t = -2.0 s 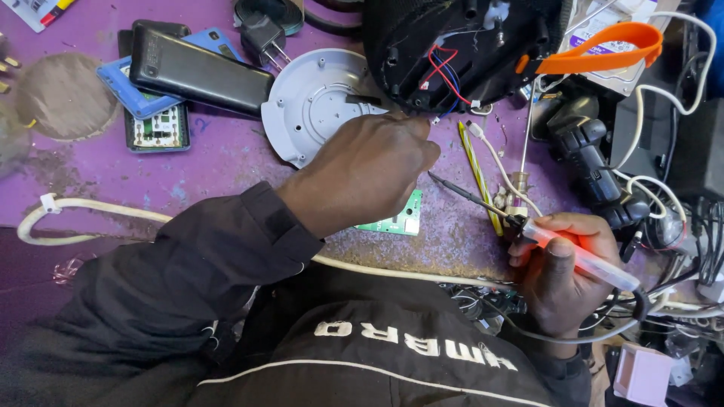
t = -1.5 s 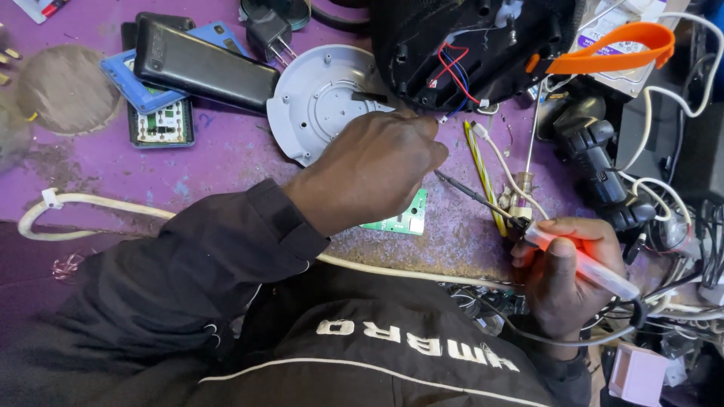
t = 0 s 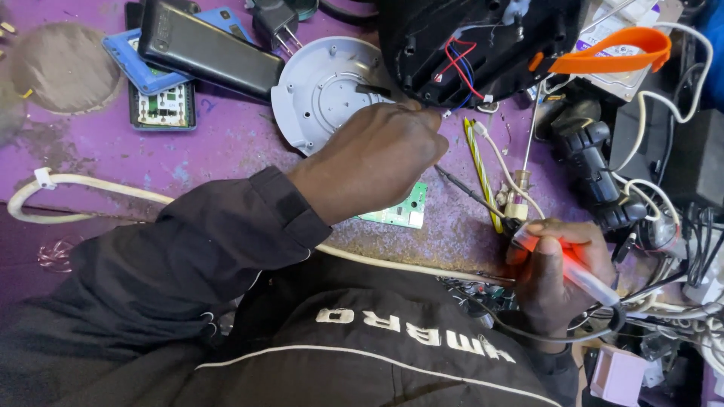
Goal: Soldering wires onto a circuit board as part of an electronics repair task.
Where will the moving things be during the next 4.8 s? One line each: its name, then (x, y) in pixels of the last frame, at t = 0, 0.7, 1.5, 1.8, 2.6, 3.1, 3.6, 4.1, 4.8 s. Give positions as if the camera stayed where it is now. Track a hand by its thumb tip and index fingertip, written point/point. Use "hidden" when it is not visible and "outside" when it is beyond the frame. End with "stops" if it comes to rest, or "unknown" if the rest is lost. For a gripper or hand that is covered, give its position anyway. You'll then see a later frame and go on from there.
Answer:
soldering iron with glowing translucent handle: (527, 237) (534, 231) (531, 235) (531, 237) (511, 249) (511, 247) stops
left hand: (393, 147)/(406, 167) (403, 151)/(410, 170) (409, 163)/(407, 180) (408, 160)/(405, 180) (402, 157)/(406, 177) (403, 151)/(412, 170) (393, 150)/(404, 164) (405, 152)/(409, 165) (403, 148)/(409, 165)
right hand: (551, 236)/(539, 232) (556, 234)/(544, 227) (554, 236)/(542, 230) (556, 237)/(545, 232) (528, 259)/(518, 248) (526, 256)/(519, 249) (531, 255)/(522, 243) (527, 252)/(518, 240) (534, 254)/(523, 243)

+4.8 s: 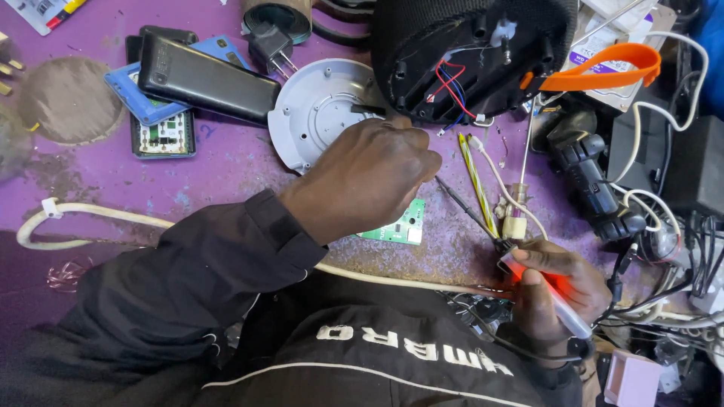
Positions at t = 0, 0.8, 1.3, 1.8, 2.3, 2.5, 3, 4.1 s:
soldering iron with glowing translucent handle: (514, 259) (512, 261) (511, 261) (574, 263) (639, 276) (660, 278) (645, 287) (648, 258)
left hand: (400, 167)/(407, 184) (405, 164)/(403, 181) (390, 170)/(401, 184) (415, 174)/(417, 183) (333, 196)/(342, 185) (208, 213)/(226, 202) (255, 197)/(276, 192) (251, 178)/(272, 174)
right hand: (533, 271)/(523, 258) (532, 270)/(521, 259) (530, 270)/(521, 259) (603, 264)/(587, 257) (678, 274)/(664, 268) (705, 298)/(685, 279) (648, 319)/(651, 287) (677, 252)/(673, 238)

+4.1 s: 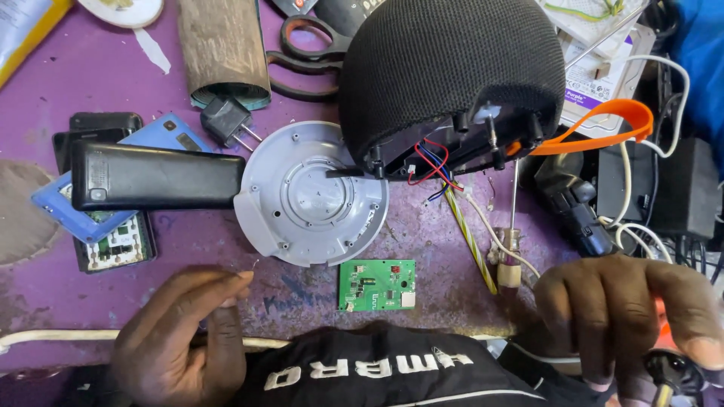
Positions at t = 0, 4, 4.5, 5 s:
soldering iron with glowing translucent handle: (673, 367) hidden (506, 166) (506, 166)
thin solder wire: (253, 267) (266, 284) (270, 288) (273, 290)
left hand: (226, 288)/(249, 275) (259, 308)/(262, 308) (265, 311)/(265, 310) (264, 315)/(267, 309)

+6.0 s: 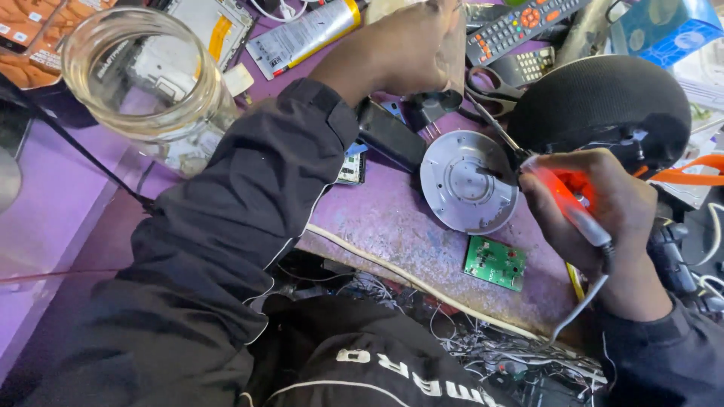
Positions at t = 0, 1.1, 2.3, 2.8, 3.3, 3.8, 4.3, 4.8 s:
soldering iron with glowing translucent handle: (536, 170) (499, 158) (510, 163) (529, 149) (492, 170) (480, 174) (467, 186) (467, 191)
left hand: (434, 76)/(446, 30) (442, 93)/(433, 51) (436, 93)/(437, 36) (439, 95)/(434, 43) (438, 95)/(434, 40) (443, 94)/(434, 43) stops
right hand: (528, 177)/(549, 164) (489, 159)/(517, 182) (497, 163)/(518, 172) (516, 160)/(533, 155) (474, 207)/(481, 167) (473, 217)/(470, 177) (477, 223)/(448, 189) (464, 224)/(443, 197)

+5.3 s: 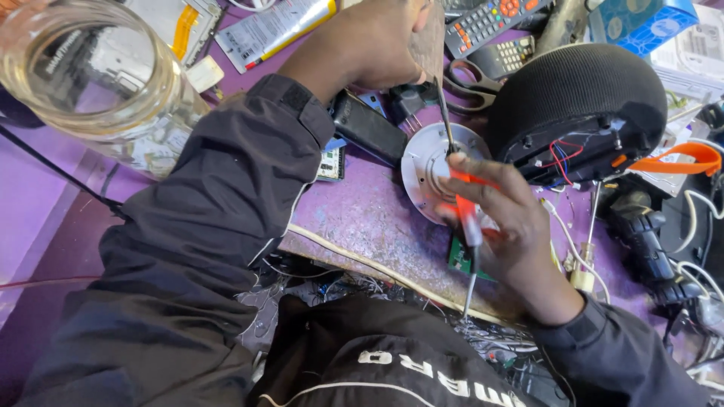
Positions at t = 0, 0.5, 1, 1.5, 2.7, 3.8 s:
soldering iron with glowing translucent handle: (458, 170) (455, 171) (449, 176) (517, 154) (487, 154) (701, 282)
left hand: (420, 83)/(414, 35) (421, 81)/(409, 36) (418, 83)/(412, 37) (419, 83)/(410, 36) (418, 82)/(413, 40) (466, 18)/outside
right hand: (443, 210)/(446, 182) (431, 217)/(448, 183) (430, 218)/(434, 198) (509, 181)/(514, 171) (499, 165)/(495, 158) outside/(663, 324)

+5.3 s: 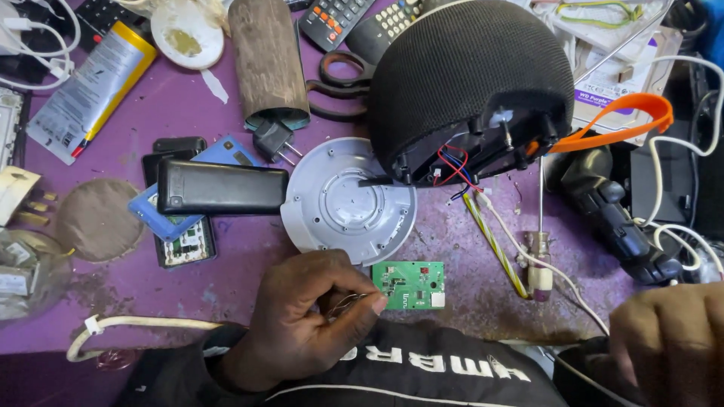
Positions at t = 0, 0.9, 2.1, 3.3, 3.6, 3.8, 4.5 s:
soldering iron with glowing translucent handle: hidden (565, 280) (564, 279) (564, 280) (569, 285) (585, 302) (439, 367)
thin solder wire: (353, 300) (365, 294) (365, 293) (365, 292) (359, 292) (333, 305) (284, 325)
left hand: (382, 298)/(371, 300) (396, 285)/(376, 293) (394, 283)/(375, 291) (395, 282)/(375, 289) (389, 283)/(371, 289) (366, 289)/(355, 291) (294, 310)/(280, 327)
right hand: (720, 375)/(712, 397) (589, 269)/(572, 267) (587, 272)/(573, 266) (588, 273)/(572, 266) (598, 282)/(582, 272) (614, 308)/(596, 288) (442, 382)/(446, 353)

